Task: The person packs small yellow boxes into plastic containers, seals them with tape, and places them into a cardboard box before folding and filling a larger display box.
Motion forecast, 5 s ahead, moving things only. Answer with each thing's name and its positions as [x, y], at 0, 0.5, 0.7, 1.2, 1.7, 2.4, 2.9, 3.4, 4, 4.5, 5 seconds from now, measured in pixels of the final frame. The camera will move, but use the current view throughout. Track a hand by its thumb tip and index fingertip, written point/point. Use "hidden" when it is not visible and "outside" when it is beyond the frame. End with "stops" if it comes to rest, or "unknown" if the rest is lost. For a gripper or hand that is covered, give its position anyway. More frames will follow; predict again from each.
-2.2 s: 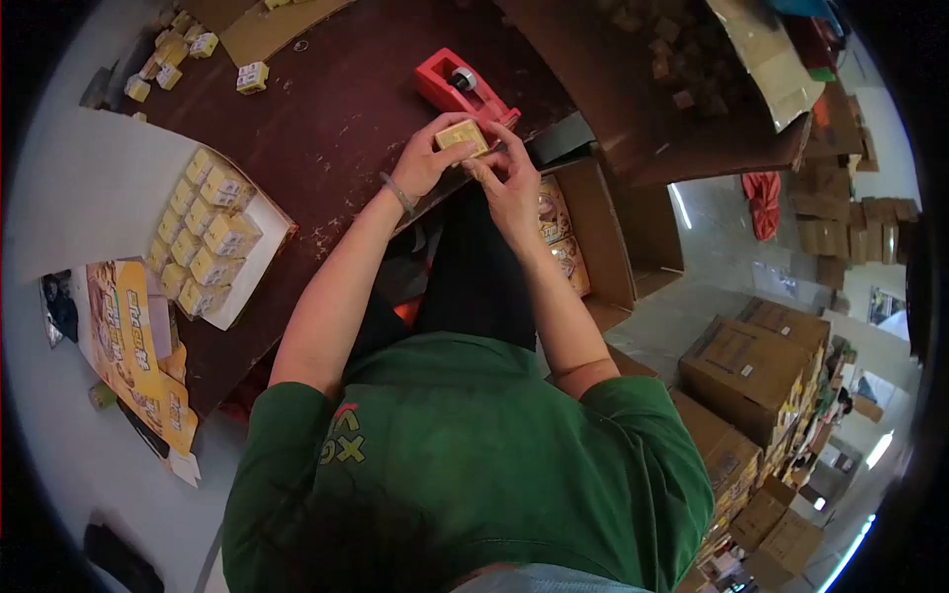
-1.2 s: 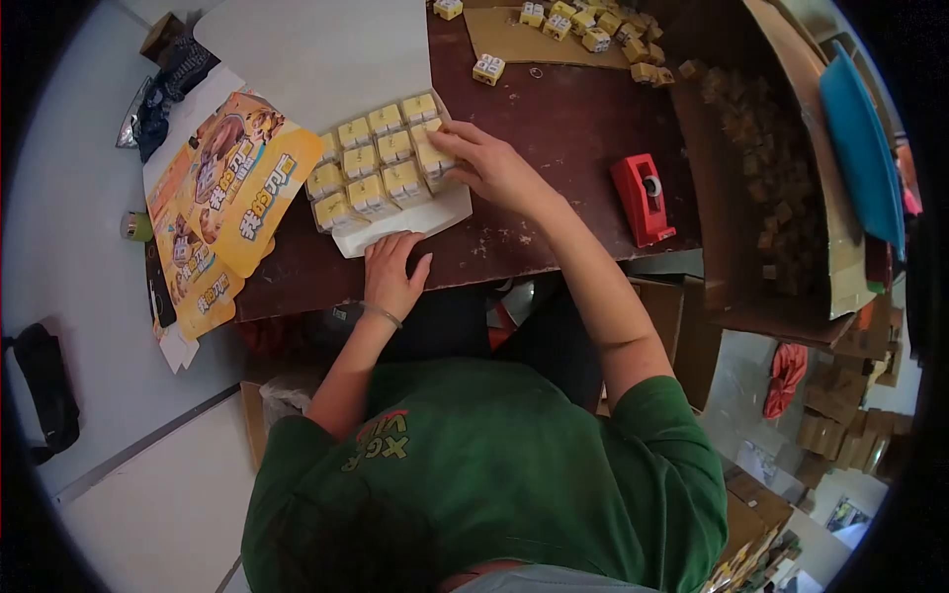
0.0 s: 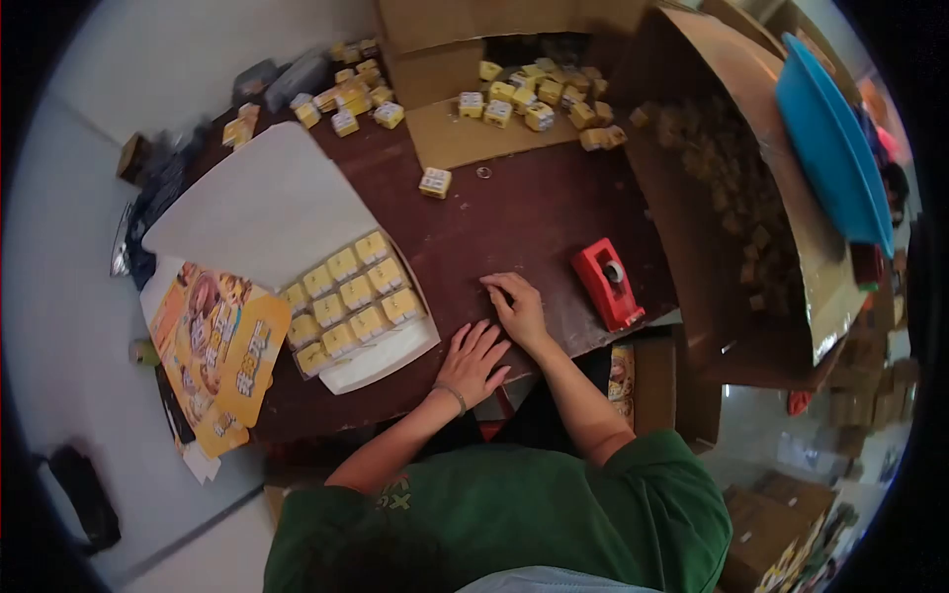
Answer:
empty orange printed display box: [225, 335] [216, 324] [219, 317] [173, 274] [220, 333] stops
left hand: [506, 368]/[506, 341] [295, 373]/[261, 354] [251, 384]/[224, 360] [99, 300]/[64, 327] [442, 409]/[448, 393] [510, 347]/[510, 319] [513, 344]/[513, 311] [514, 345]/[513, 312] [512, 348]/[512, 314] [512, 344]/[515, 311] [462, 372]/[468, 361]
right hand: [493, 287]/[488, 278] [496, 287]/[490, 281] [493, 289]/[487, 282] [491, 292]/[485, 283] [491, 288]/[485, 279] [462, 242]/[457, 234] [430, 123]/[428, 117] [368, 138]/[367, 124] [413, 191]/[412, 176] [647, 251]/[651, 233] [466, 273]/[455, 261]

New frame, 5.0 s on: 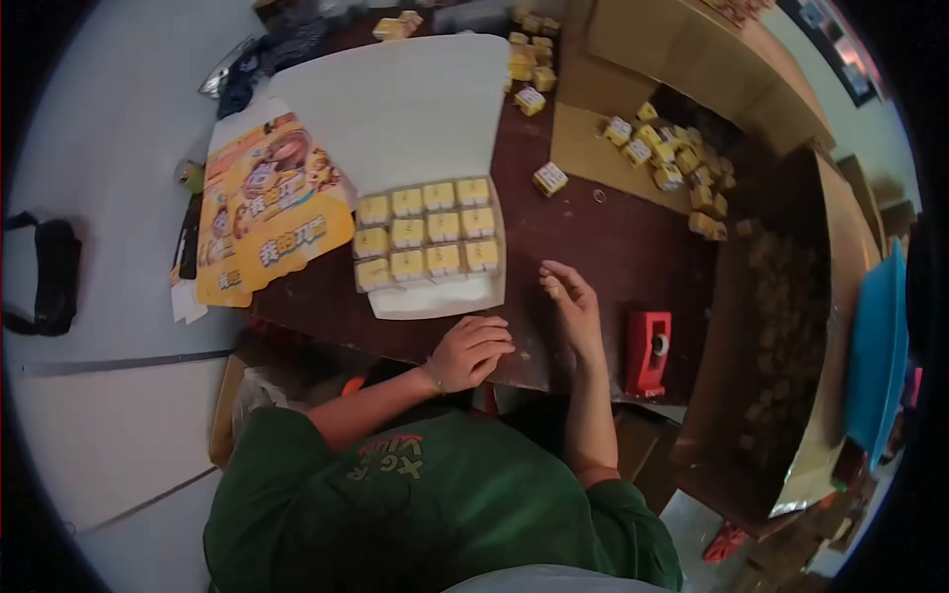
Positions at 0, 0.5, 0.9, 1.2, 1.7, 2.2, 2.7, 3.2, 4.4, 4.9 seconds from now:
clear plastic container packed with yellow boxes: [480, 255] [501, 246] [515, 233] stops
open display box filled with yellow packs: [429, 243] [445, 229] [459, 205] stops
empty orange printed display box: [285, 193] [285, 193] [288, 192] [289, 192] [289, 192] [284, 179] [281, 116] [320, 195] stops
stack of flat clear plastic containers: [474, 19] [474, 19] [474, 19] [474, 19] [474, 19] [474, 19] [474, 19] [474, 19] outside outside
left hand: [497, 356]/[510, 349] [368, 223]/[389, 209] [335, 249]/[340, 235] [396, 276]/[395, 265] [378, 279]/[377, 270] [250, 176]/[235, 156] [211, 98]/[197, 102] [441, 26]/[440, 9] outside outside
right hand: [548, 274]/[544, 258] [520, 199]/[514, 183] [566, 215]/[558, 202] [566, 254]/[559, 241] [550, 257]/[542, 247] [541, 260]/[537, 251] [541, 265]/[536, 258] [548, 259]/[549, 252] [533, 257]/[537, 251] [542, 254]/[542, 254]

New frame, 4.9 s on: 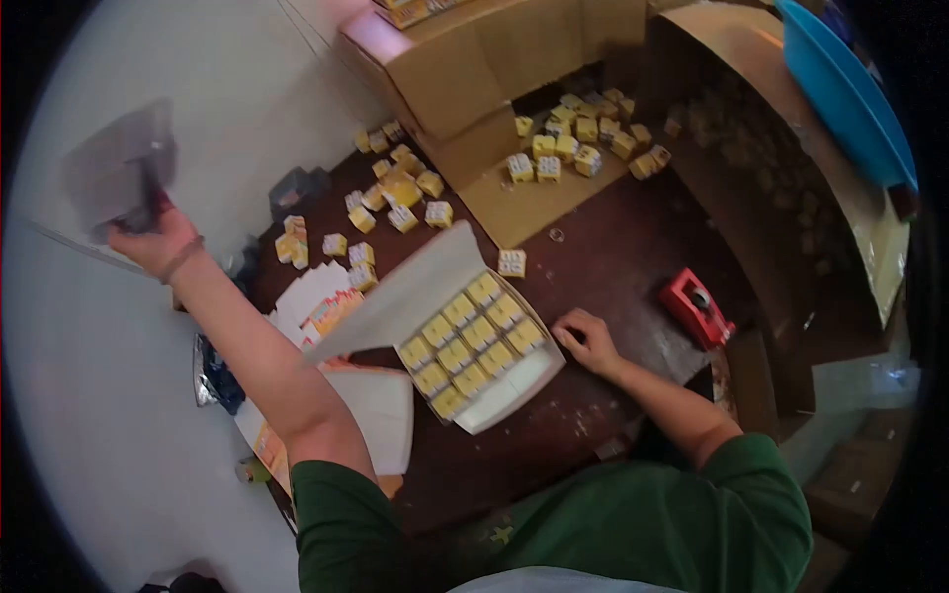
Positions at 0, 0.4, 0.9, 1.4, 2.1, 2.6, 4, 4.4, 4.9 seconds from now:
stack of flat clear plastic containers: [122, 170] [444, 369] [674, 445] [637, 485] [641, 477] [627, 496] [586, 447] [608, 362] [593, 387]
left hand: [108, 217]/[106, 192] [363, 472]/[357, 396] [645, 446]/[657, 425] [609, 499]/[607, 493] [616, 492]/[624, 480] [608, 508]/[609, 505] [526, 549]/[533, 558] outside [524, 498]/[518, 494]
right hand: [557, 333]/[557, 330] [648, 368]/[625, 335] [670, 435]/[651, 420] [623, 464]/[609, 470] [620, 453]/[609, 467] [614, 467]/[602, 466] [595, 442]/[585, 426] [610, 350]/[601, 351] [598, 376]/[608, 359]

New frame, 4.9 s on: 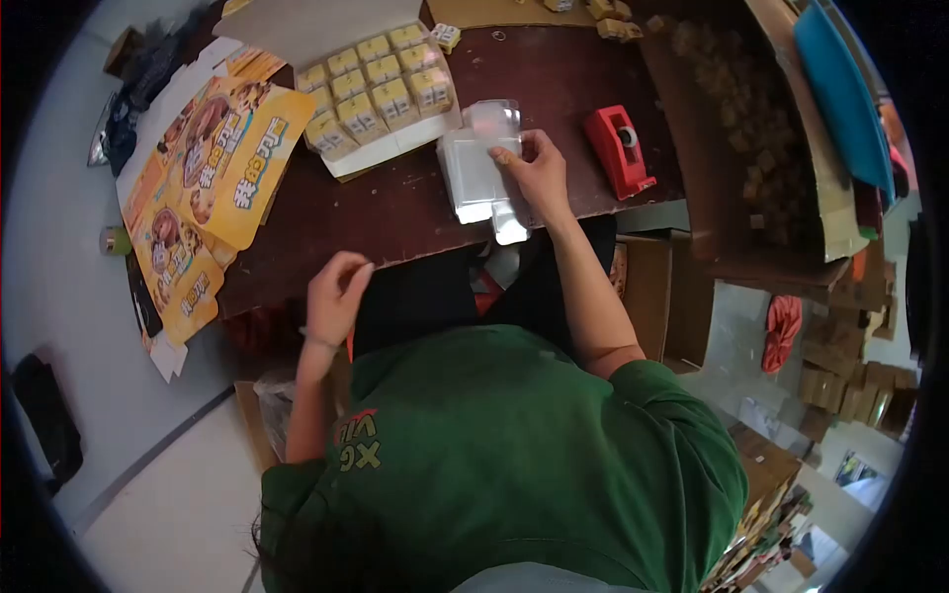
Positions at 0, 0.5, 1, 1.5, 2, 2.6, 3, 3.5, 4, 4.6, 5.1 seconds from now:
clear plastic folding container: hidden [472, 226] [481, 254] [468, 261] [435, 310] [432, 309] [440, 324] [437, 321] [437, 302] [418, 252] [419, 197]
left hand: [369, 269]/[364, 264] [489, 238]/[498, 163] [474, 259]/[501, 216] [471, 278]/[482, 234] [386, 288]/[457, 268] [422, 289]/[456, 273] [430, 298]/[448, 281] [416, 291]/[441, 271] [443, 324]/[423, 257] [423, 289]/[404, 210] [419, 194]/[412, 155]
right hand: [495, 150]/[511, 145] [496, 183]/[506, 164] [514, 219]/[515, 215] [486, 267]/[483, 248] [448, 307]/[447, 304] [439, 279]/[429, 268] [429, 307]/[420, 289] [443, 305]/[430, 293] [449, 309]/[437, 292] [444, 274]/[437, 224] [426, 232]/[402, 161]

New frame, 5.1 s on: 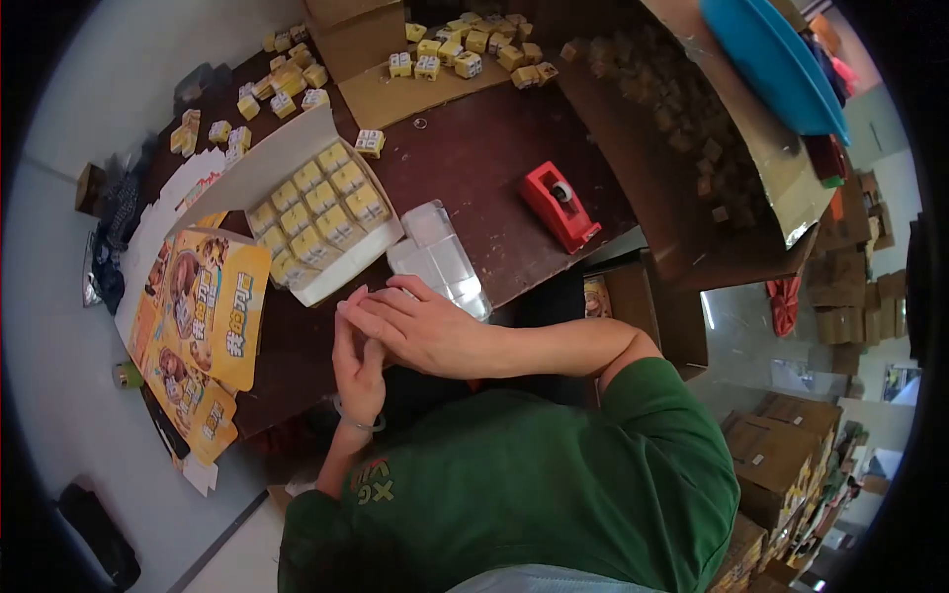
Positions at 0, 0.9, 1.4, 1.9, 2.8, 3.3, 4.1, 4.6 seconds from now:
clear plastic folding container: [371, 334] [389, 256] [453, 281] [469, 353] [398, 325] [394, 325] [393, 336] [405, 347]
small yellow cartoon-printed box: hidden hidden [570, 153] [471, 305] [452, 316] [443, 316] [421, 328] [379, 349]
left hand: [370, 332]/[357, 293] [362, 234]/[381, 230] [426, 239]/[465, 255] [427, 296]/[473, 295] [348, 323]/[361, 288] [344, 323]/[357, 284] [341, 342]/[345, 299] [336, 347]/[359, 292]
right hand: [386, 358]/[344, 316] [619, 89]/[626, 76] [586, 148]/[567, 137] [485, 337]/[462, 271] [464, 348]/[468, 289] [457, 344]/[455, 287] [445, 352]/[439, 321] [434, 398]/[398, 364]

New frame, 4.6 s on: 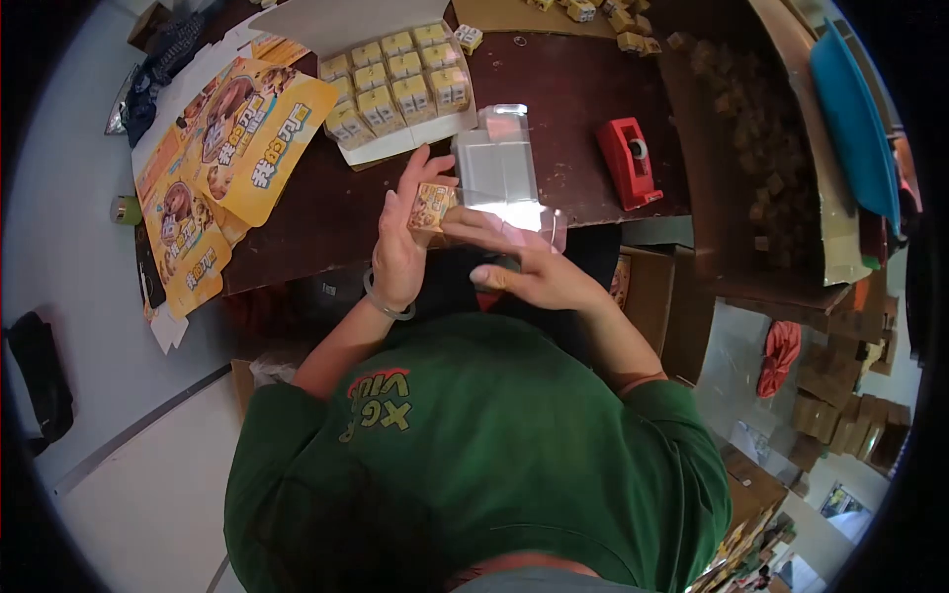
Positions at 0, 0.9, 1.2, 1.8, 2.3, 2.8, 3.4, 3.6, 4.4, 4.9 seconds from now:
clear plastic folding container: [463, 215] [385, 211] [389, 211] [391, 204] [410, 195] [412, 202] [405, 210] [404, 208] [388, 217] [391, 219]
small yellow cartoon-printed box: [433, 208] [385, 211] [389, 211] [391, 204] [410, 195] hidden hidden hidden hidden hidden
yellow toy cube with white keys: hidden outside [541, 4] [541, 98] [540, 88] [415, 202] [407, 210] [408, 208] [392, 223] [395, 225]
left hand: [389, 188]/[429, 149] [402, 225]/[377, 197] [407, 223]/[382, 191] [408, 218]/[385, 186] [419, 218]/[401, 181] [416, 226]/[404, 187] [411, 232]/[399, 193] [411, 233]/[399, 192] [386, 206]/[394, 186] [384, 206]/[394, 193]
right hand: [474, 280]/[447, 232] outside [533, 9]/outside [537, 107]/[548, 72] [532, 94]/[536, 68] [408, 176]/[399, 151] [399, 198]/[390, 186] [402, 191]/[396, 171] [391, 219]/[379, 198] [391, 216]/[388, 202]

